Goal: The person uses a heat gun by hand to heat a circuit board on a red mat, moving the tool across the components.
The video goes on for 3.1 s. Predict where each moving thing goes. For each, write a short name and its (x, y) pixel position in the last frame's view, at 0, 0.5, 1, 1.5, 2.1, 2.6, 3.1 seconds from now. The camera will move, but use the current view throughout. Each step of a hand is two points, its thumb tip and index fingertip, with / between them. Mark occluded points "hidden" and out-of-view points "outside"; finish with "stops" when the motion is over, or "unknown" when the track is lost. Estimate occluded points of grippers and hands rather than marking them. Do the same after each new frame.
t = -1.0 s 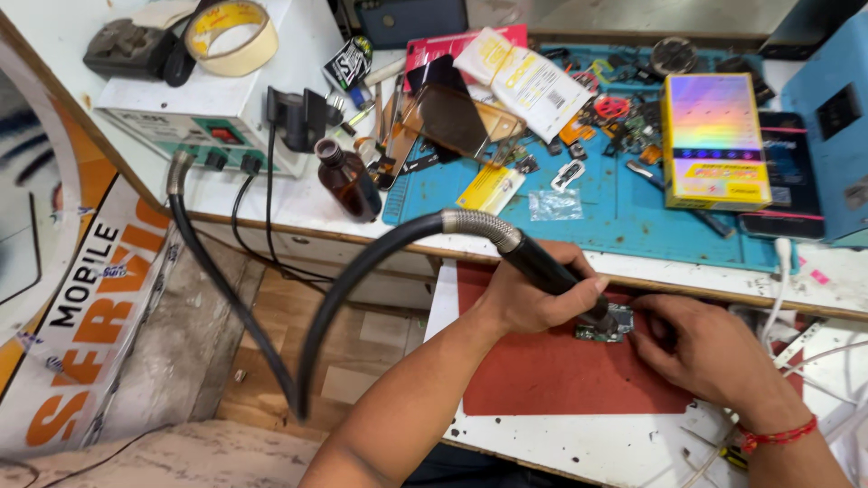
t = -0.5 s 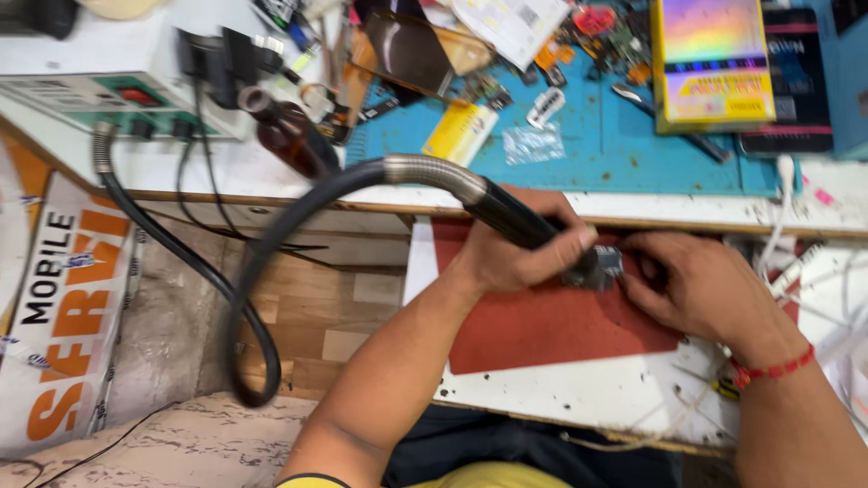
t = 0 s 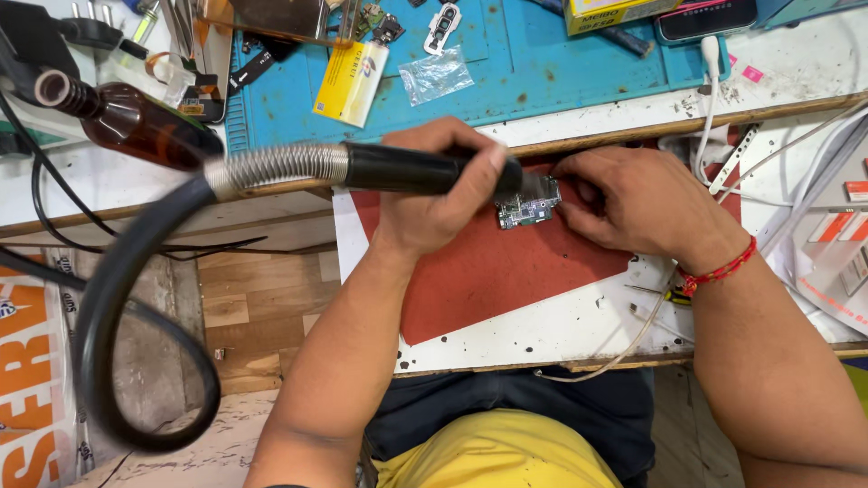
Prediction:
black heat gun with hose: (427, 172) (436, 176) (424, 179) (426, 180) (510, 227) (510, 220) (220, 158)
left hand: (502, 155)/(496, 156) (510, 172)/(501, 170) (501, 162)/(492, 161) (502, 168)/(494, 168) (566, 220)/(533, 177) (399, 324)/(412, 261) (143, 317)/(163, 280)
right hand: (566, 205)/(563, 176) (567, 206)/(562, 174) (562, 207)/(558, 178) (563, 208)/(562, 180) (532, 204)/(553, 139) (546, 173)/(533, 142) (541, 209)/(650, 136)

